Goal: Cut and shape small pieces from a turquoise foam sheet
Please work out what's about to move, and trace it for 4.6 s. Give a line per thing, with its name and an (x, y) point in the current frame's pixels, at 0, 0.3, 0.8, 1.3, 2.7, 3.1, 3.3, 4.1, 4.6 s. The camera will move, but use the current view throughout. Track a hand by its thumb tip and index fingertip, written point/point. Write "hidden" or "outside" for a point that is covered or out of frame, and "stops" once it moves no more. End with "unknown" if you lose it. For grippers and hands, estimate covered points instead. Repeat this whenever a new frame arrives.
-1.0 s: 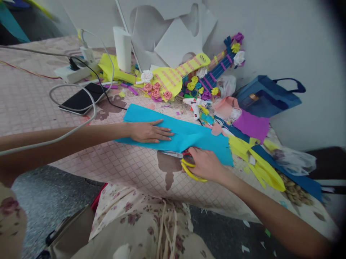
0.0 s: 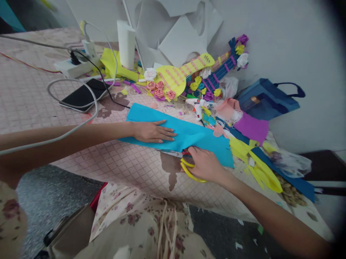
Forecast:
scissors with red and yellow handles: (183, 156) (179, 155) (180, 156) (175, 154) (169, 153) (170, 152) (165, 151) (162, 150) (156, 149)
left hand: (162, 144)/(176, 143) (162, 144)/(176, 143) (162, 142)/(176, 141) (155, 140)/(170, 138) (155, 139)/(169, 138) (151, 135)/(165, 134) (147, 136)/(161, 134) (146, 133)/(158, 131) (142, 133)/(154, 132)
right hand: (182, 163)/(189, 156) (178, 164)/(186, 155) (178, 164)/(186, 155) (174, 162)/(181, 153) (169, 162)/(177, 152) (168, 162)/(177, 151) (165, 160)/(173, 150) (163, 159)/(171, 149) (154, 157)/(165, 148)

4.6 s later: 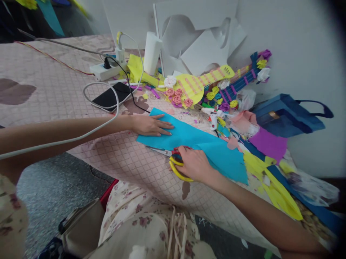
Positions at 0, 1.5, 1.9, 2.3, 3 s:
scissors with red and yellow handles: (172, 155) (164, 150) (162, 150) (159, 151) (186, 174)
long turquoise foam strip: (191, 140) (189, 139) (188, 138) (189, 139) (198, 144)
left hand: (161, 137)/(171, 137) (157, 135)/(170, 135) (157, 135)/(169, 134) (157, 135)/(169, 134) (178, 139)/(183, 133)
right hand: (170, 162)/(180, 154) (160, 159)/(172, 149) (161, 158)/(171, 149) (159, 159)/(168, 151) (215, 151)/(212, 151)

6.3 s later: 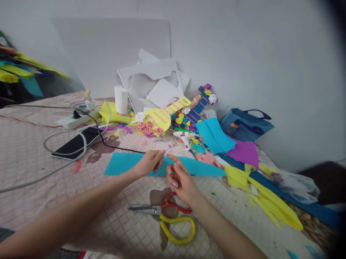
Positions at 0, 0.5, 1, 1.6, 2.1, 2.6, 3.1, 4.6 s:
long turquoise foam strip: (164, 165) (164, 165) (164, 165) (166, 165) (170, 173) (161, 159) (165, 158) (168, 151)
left hand: (167, 152)/(161, 166) (168, 158)/(162, 168) (155, 153)/(154, 154) (156, 157)/(156, 157) (157, 163)/(154, 162) (144, 144)/(147, 143) (172, 177)/(167, 178) (144, 139)/(142, 135)
right hand: (175, 163)/(169, 158) (175, 164)/(173, 162) (172, 219)/(172, 201) (168, 227)/(172, 205) (182, 168)/(182, 153) (189, 175)/(192, 173) (195, 163)/(192, 157) (211, 169)/(202, 158)

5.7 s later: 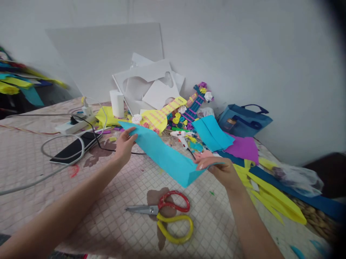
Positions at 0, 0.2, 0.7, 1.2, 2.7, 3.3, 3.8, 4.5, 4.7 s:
long turquoise foam strip: (165, 157) (171, 169) (175, 154) (182, 152) (185, 159) (173, 155) (165, 150) (162, 143) (163, 146)
left hand: (139, 135)/(137, 129) (147, 135)/(146, 129) (175, 145)/(178, 140) (175, 156)/(176, 145) (179, 166)/(171, 165) (171, 150)/(164, 156) (162, 141)/(158, 147) (158, 135)/(153, 138) unknown
right hand: (206, 168)/(201, 168) (195, 168)/(193, 168) (182, 157)/(178, 155) (201, 148)/(196, 145) (198, 150)/(196, 149) (185, 158)/(185, 150) (172, 168)/(172, 164) (176, 164)/(172, 161) (168, 170)/(168, 162)

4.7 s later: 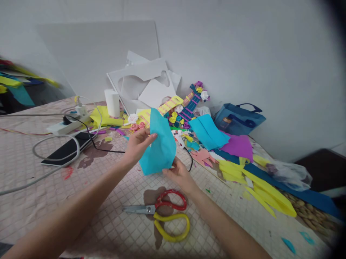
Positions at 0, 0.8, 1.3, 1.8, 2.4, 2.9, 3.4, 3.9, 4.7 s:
scissors with red and yellow handles: (155, 211) (155, 211) (155, 211) (155, 211) (155, 211) (155, 211) (155, 211) (155, 211) (207, 175)
long turquoise foam strip: (159, 145) (155, 150) (156, 165) (154, 167) (154, 160) (157, 151) (154, 151) (149, 149) hidden
right hand: (164, 170)/(164, 161) (171, 165)/(177, 172) (170, 166)/(170, 163) (168, 171)/(168, 165) (169, 170)/(168, 163) (170, 168)/(171, 160) (169, 167)/(169, 159) (169, 219)/(169, 203) (209, 182)/(211, 176)

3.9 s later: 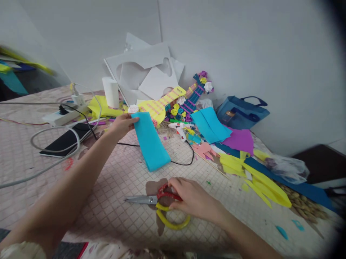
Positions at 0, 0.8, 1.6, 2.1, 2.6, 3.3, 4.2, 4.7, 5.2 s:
scissors with red and yellow handles: (158, 201) (209, 168) (210, 165) stops
long turquoise foam strip: (150, 142) hidden (152, 174) (153, 176) (158, 173) (159, 171) stops
right hand: (171, 209)/(171, 194) (210, 174)/(212, 169) (175, 154)/(177, 159) (178, 154)/(178, 159) (181, 150)/(181, 157) (180, 149)/(182, 157) (179, 150)/(184, 141) (180, 152)/(179, 146) (180, 152)/(180, 150)

